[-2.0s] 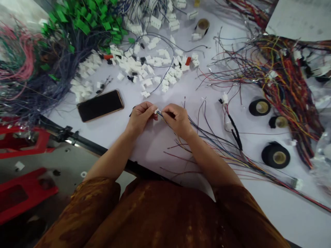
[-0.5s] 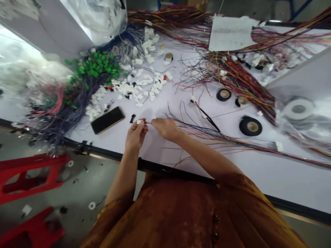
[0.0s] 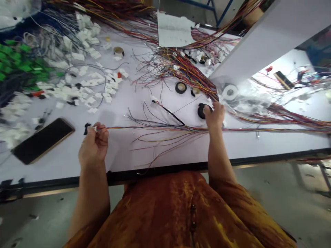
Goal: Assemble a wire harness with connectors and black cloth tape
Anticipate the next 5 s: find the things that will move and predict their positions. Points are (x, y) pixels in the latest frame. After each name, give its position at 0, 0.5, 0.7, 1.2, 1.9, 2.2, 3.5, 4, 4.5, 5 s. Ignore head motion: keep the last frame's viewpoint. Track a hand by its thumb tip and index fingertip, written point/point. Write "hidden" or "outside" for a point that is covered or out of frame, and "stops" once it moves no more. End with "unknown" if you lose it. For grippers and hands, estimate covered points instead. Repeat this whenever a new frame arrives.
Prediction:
multicolored wire harness: (178, 128) (169, 132) (167, 132) (164, 131) (166, 132) (170, 131) (173, 133) (172, 134) (174, 133) (177, 133)
large black tape roll: (205, 111) (125, 114) (119, 118) (116, 124) (103, 129) (131, 118) (121, 132) (132, 141) (142, 127) (150, 116)
white plastic connector: (94, 129) (89, 127) (88, 126) (92, 130) (87, 127) (93, 129) (97, 137) (96, 131) (93, 141) (93, 138)
left hand: (92, 124)/(97, 125) (87, 124)/(96, 124) (88, 123)/(97, 123) (94, 127)/(100, 125) (85, 122)/(93, 123) (93, 127)/(100, 124) (114, 134)/(118, 132) (105, 124)/(112, 128) (112, 134)/(117, 136) (128, 129)/(126, 128)
right hand: (202, 108)/(203, 106) (122, 105)/(120, 102) (109, 110)/(108, 111) (110, 118)/(116, 116) (115, 148)/(115, 132) (128, 117)/(131, 112) (120, 129)/(123, 127) (134, 147)/(129, 135) unknown

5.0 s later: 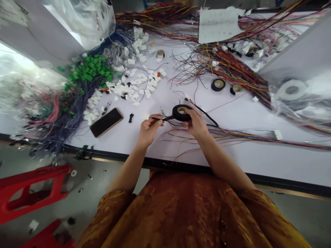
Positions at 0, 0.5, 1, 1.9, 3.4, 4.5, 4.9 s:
multicolored wire harness: (211, 132) (210, 129) (213, 129) (215, 129) (217, 132) stops
large black tape roll: (182, 112) (173, 108) (171, 115) hidden (188, 130) hidden (185, 117)
white plastic connector: (138, 124) (139, 121) (143, 127) (135, 118) (133, 119) (130, 121) (146, 136)
left hand: (163, 121)/(162, 120) (165, 121)/(164, 120) (164, 127)/(165, 127) (158, 115)/(159, 118) (168, 119)/(168, 122) (165, 115)/(162, 119) (176, 126)/(173, 127)
right hand: (185, 110)/(183, 105) (165, 115)/(173, 105) (165, 113)/(171, 110) unknown

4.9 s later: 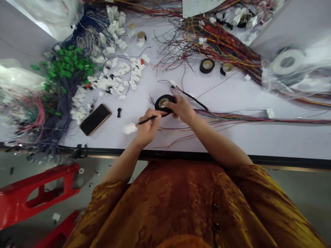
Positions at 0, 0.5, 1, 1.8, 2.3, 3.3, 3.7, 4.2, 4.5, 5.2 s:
multicolored wire harness: (204, 115) (208, 115) (210, 115) (214, 116) (202, 112) (200, 119) (199, 120) (202, 122) (206, 121) (212, 117)
large black tape roll: (165, 104) (180, 113) (170, 103) (180, 112) (199, 107) (236, 96) stops
white plastic connector: (129, 128) (116, 107) (151, 160) (123, 114) (122, 109) (114, 102) (114, 119) (121, 130) (125, 130) (134, 129)
left hand: (159, 115)/(158, 117) (166, 104)/(164, 106) (172, 122)/(176, 121) (176, 112)/(174, 113) (171, 108)/(167, 110) (126, 91)/(137, 100) (129, 112)/(130, 119) (156, 126)/(155, 120) (171, 118)/(173, 115) (164, 116)/(169, 117)
right hand: (165, 101)/(169, 97) (179, 120)/(182, 106) (167, 102)/(171, 94) (175, 116)/(176, 110) (165, 138)/(167, 142) (167, 110)/(169, 115) (169, 118)/(164, 114) (167, 118)/(166, 117) (177, 118)/(175, 120) (207, 99)/(206, 99)

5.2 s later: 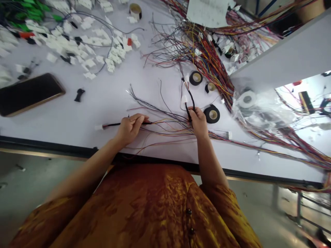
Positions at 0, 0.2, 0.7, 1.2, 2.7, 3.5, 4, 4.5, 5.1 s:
multicolored wire harness: (190, 129) (190, 127) (190, 129) (184, 124) (177, 117) (176, 113) (179, 112) stops
small white plastic connector: hidden hidden hidden hidden hidden (103, 71) (122, 89) (122, 91) (125, 93)
left hand: (144, 117)/(149, 119) (148, 114)/(154, 119) (144, 100)/(154, 102) (129, 95)/(139, 94) (118, 109)/(121, 110) (106, 74)/(99, 68) (123, 91)/(124, 89) (122, 87)/(120, 92) (125, 88)/(121, 93)
right hand: (190, 110)/(188, 110) (189, 110)/(189, 109) (190, 113)/(190, 111) (149, 108)/(146, 106) (125, 87)/(131, 93) (125, 88)/(126, 92) (127, 88)/(130, 95) (126, 91)/(130, 98) (128, 90)/(131, 96)

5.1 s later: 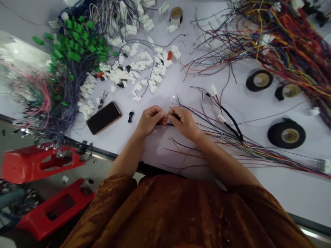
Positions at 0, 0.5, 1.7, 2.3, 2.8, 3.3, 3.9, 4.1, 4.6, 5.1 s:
multicolored wire harness: (233, 143) (235, 143) (234, 142) (235, 143) (244, 150) (240, 170) (234, 176) (236, 168) (238, 166) (241, 163)
large black tape roll: (287, 134) (287, 134) (287, 134) (287, 134) (287, 136) (181, 128) (171, 121) (183, 122) (186, 123) (177, 142)
small white plastic connector: (166, 116) (164, 113) (163, 115) (165, 113) (154, 119) (149, 127) (159, 139) (148, 130) (153, 130) (152, 124)
left hand: (166, 112)/(162, 116) (163, 111)/(163, 113) (165, 111)/(162, 116) (166, 110)/(166, 111) (154, 114)/(155, 117) (150, 126)/(156, 123) (160, 140)/(164, 134) (154, 130)/(157, 127) (157, 129)/(158, 127) (158, 122)/(158, 124)
right hand: (170, 114)/(172, 119) (166, 114)/(167, 118) (169, 117)/(170, 121) (169, 114)/(170, 119) (292, 133)/(303, 132) (184, 121)/(179, 113) (165, 128)/(172, 121) (179, 128)/(181, 117) (186, 129)/(192, 113) (182, 155)/(184, 141)

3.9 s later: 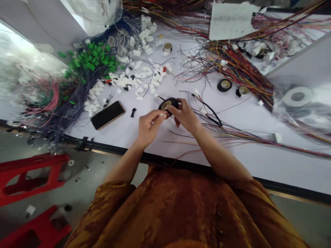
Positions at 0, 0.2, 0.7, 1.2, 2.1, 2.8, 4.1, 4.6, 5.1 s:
multicolored wire harness: (215, 130) (216, 130) (218, 132) (219, 129) (220, 130) (224, 136) (221, 136) (229, 140) (229, 143)
large black tape roll: (169, 107) (178, 109) (181, 110) (177, 122) (193, 122) (195, 132) (178, 129) (196, 121) (199, 123)
white plastic connector: hidden hidden hidden hidden (174, 100) (177, 97) (178, 100) (154, 113) (160, 103)
small white plastic connector: (162, 114) (154, 111) (157, 111) (156, 106) (156, 113) (158, 111) (182, 148) (153, 121) (159, 109)
left hand: (164, 113)/(165, 113) (158, 109)/(160, 111) (161, 108)/(160, 111) (161, 103)/(160, 108) (177, 112)/(177, 116) (177, 110)/(175, 114) (189, 141)/(190, 142) (168, 118)/(171, 124) (186, 124)/(185, 121)
right hand: (166, 109)/(170, 107) (176, 111)/(176, 105) (181, 111)/(184, 103) (179, 131)/(180, 120) (189, 127)/(193, 116) (194, 137)/(195, 125) (170, 123)/(173, 119) (198, 119)/(199, 111) (199, 122)/(202, 113)

